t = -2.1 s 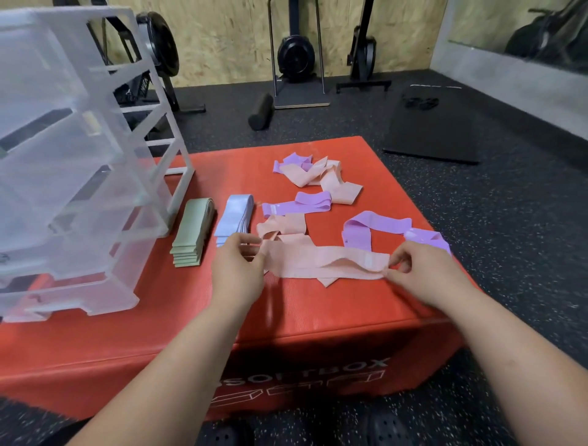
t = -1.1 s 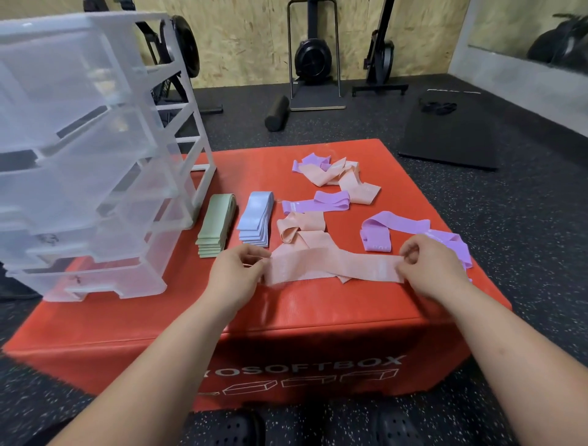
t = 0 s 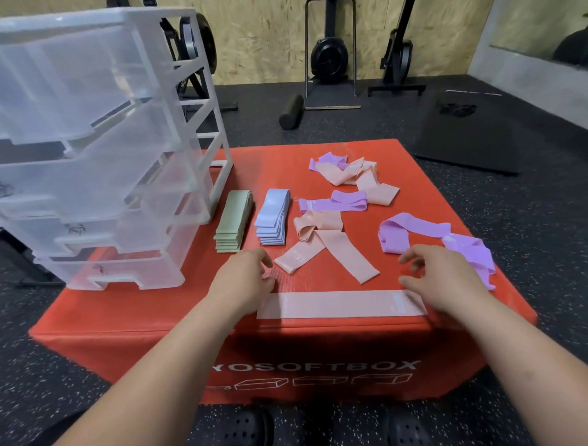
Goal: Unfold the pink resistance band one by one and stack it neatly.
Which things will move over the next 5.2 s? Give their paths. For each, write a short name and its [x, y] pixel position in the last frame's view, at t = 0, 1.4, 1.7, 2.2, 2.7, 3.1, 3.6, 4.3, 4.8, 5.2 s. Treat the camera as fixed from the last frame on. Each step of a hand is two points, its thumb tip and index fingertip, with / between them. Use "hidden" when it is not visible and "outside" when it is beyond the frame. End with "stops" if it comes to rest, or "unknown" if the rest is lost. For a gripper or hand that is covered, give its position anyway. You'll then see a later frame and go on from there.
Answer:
pink resistance band: [331, 244] [354, 236] [344, 253] [345, 280] [342, 299] [340, 302] stops
left hand: [272, 276]/[270, 264] [277, 241]/[276, 238] [265, 240]/[265, 245] [266, 274]/[259, 277] [268, 289]/[261, 284] [264, 293]/[260, 289] [275, 319]/[281, 288] [292, 274]/[290, 258] [294, 258]/[292, 249] [288, 244]/[290, 237]
right hand: [402, 282]/[400, 264] [440, 217]/[431, 214] [417, 238]/[417, 240] [424, 269]/[423, 269] [419, 289]/[422, 285] [418, 300]/[422, 292] [417, 322]/[402, 288] [351, 270]/[346, 247] [330, 232]/[322, 215] [341, 200]/[339, 188]

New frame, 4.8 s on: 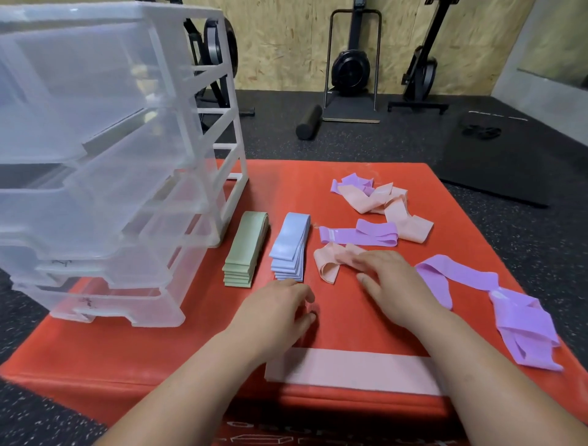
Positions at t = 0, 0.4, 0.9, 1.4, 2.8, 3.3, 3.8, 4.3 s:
pink resistance band: [340, 257] [353, 253] [361, 273] [372, 270] [357, 278] [366, 278] [366, 310] [366, 358]
left hand: [314, 306]/[313, 294] [310, 291]/[313, 282] [366, 278]/[354, 251] [341, 270]/[347, 273] [344, 241]/[345, 242] [285, 244]/[286, 248] [279, 288]/[270, 299] [276, 334]/[270, 331]
right hand: [357, 276]/[349, 254] [379, 246]/[378, 230] [373, 263]/[372, 255] [407, 266]/[398, 243] [363, 313]/[363, 298] [424, 310]/[426, 294] [460, 315]/[460, 298] [462, 360]/[461, 338]

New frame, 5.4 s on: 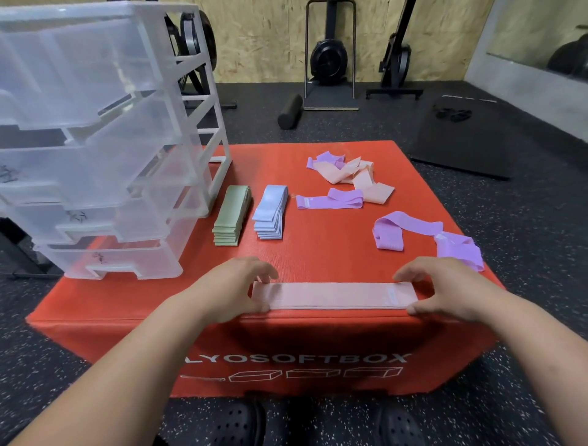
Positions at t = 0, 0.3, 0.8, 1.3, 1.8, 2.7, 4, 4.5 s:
pink resistance band: [372, 188] [372, 188] [372, 188] [372, 188] [374, 176] [351, 227] [327, 216] [324, 204]
left hand: [267, 307]/[279, 276] [269, 310]/[278, 278] [316, 262]/[315, 240] [335, 246]/[334, 229] [330, 244]/[330, 229] [327, 243]/[326, 231] [308, 190]/[310, 198] [263, 175]/[266, 179]
right hand: [411, 315]/[396, 281] [409, 315]/[396, 281] [372, 242]/[375, 225] [363, 211]/[372, 203] [387, 177]/[386, 169] [362, 231]/[368, 232] [328, 229]/[328, 216] [375, 221]/[372, 205]

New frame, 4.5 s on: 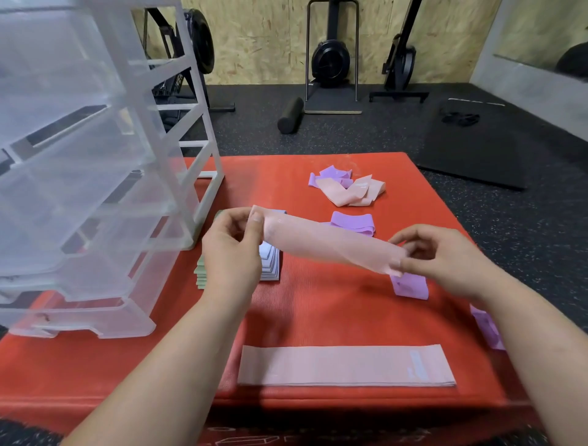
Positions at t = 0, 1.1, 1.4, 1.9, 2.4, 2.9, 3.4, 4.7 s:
pink resistance band: [331, 243] [316, 309] [320, 307] [321, 278] [335, 316] [345, 359] [348, 361] [349, 365]
left hand: [255, 210]/[259, 216] [246, 300]/[241, 311] [246, 295]/[243, 302] [228, 283]/[227, 289] [237, 304]/[235, 318] [249, 341]/[244, 343] [254, 343]/[250, 338] [298, 358]/[299, 313]
right hand: [395, 267]/[392, 247] [391, 289]/[392, 301] [388, 297]/[393, 293] [403, 269]/[405, 269] [429, 307]/[431, 305] [440, 349]/[446, 341] [435, 359]/[440, 347] [392, 351]/[388, 312]

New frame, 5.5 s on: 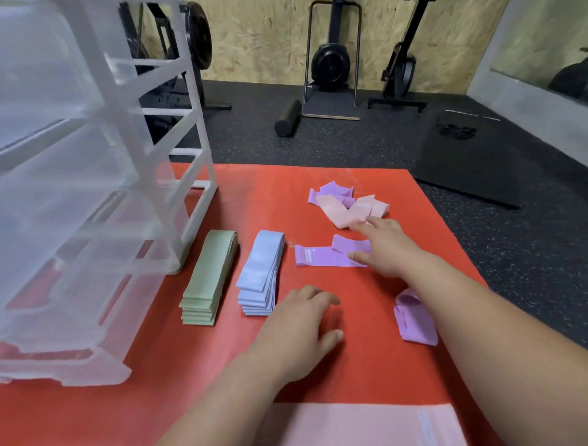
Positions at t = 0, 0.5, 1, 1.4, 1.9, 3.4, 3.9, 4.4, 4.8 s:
pink resistance band: [343, 214] [360, 219] [364, 295] [341, 332] [331, 346] [344, 324] [346, 340] [351, 392] [345, 422]
left hand: [342, 327]/[339, 294] [341, 330]/[340, 298] [316, 355]/[315, 325] [309, 354]/[306, 322] [313, 309]/[295, 292] [287, 296]/[295, 280] [249, 330]/[251, 326] [229, 396]/[228, 402] [219, 411]/[226, 398]
right hand: [349, 255]/[351, 226] [371, 224]/[364, 218] [373, 288]/[346, 268] [366, 362]/[360, 325] [336, 371]/[321, 346] [390, 356]/[390, 355] [424, 343]/[420, 336] [466, 398]/[451, 376] [451, 414]/[444, 399]

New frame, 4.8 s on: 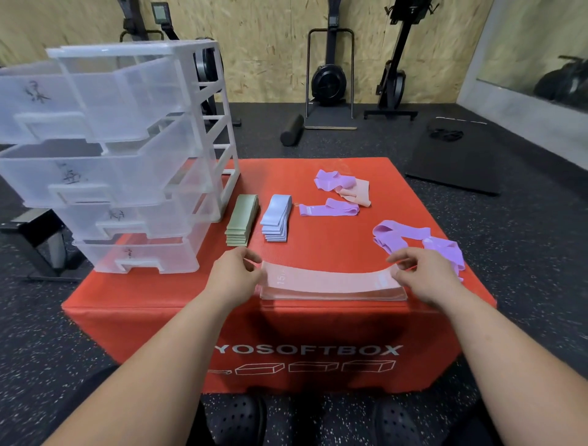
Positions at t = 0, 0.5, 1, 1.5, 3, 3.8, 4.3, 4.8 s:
pink resistance band: [356, 192] [356, 192] [356, 192] [356, 192] [356, 171] [358, 223] [359, 226] [354, 217]
left hand: [257, 270]/[260, 264] [266, 275]/[263, 270] [278, 299]/[283, 274] [286, 294]/[288, 267] [326, 248]/[326, 233] [327, 251]/[328, 238] [327, 249]/[328, 238] [325, 228]/[325, 228]
right hand: [394, 275]/[388, 264] [393, 282]/[390, 272] [396, 304]/[384, 276] [385, 298]/[379, 273] [373, 165]/[374, 153] [382, 221]/[374, 210] [359, 219]/[362, 219] [352, 202]/[355, 202]

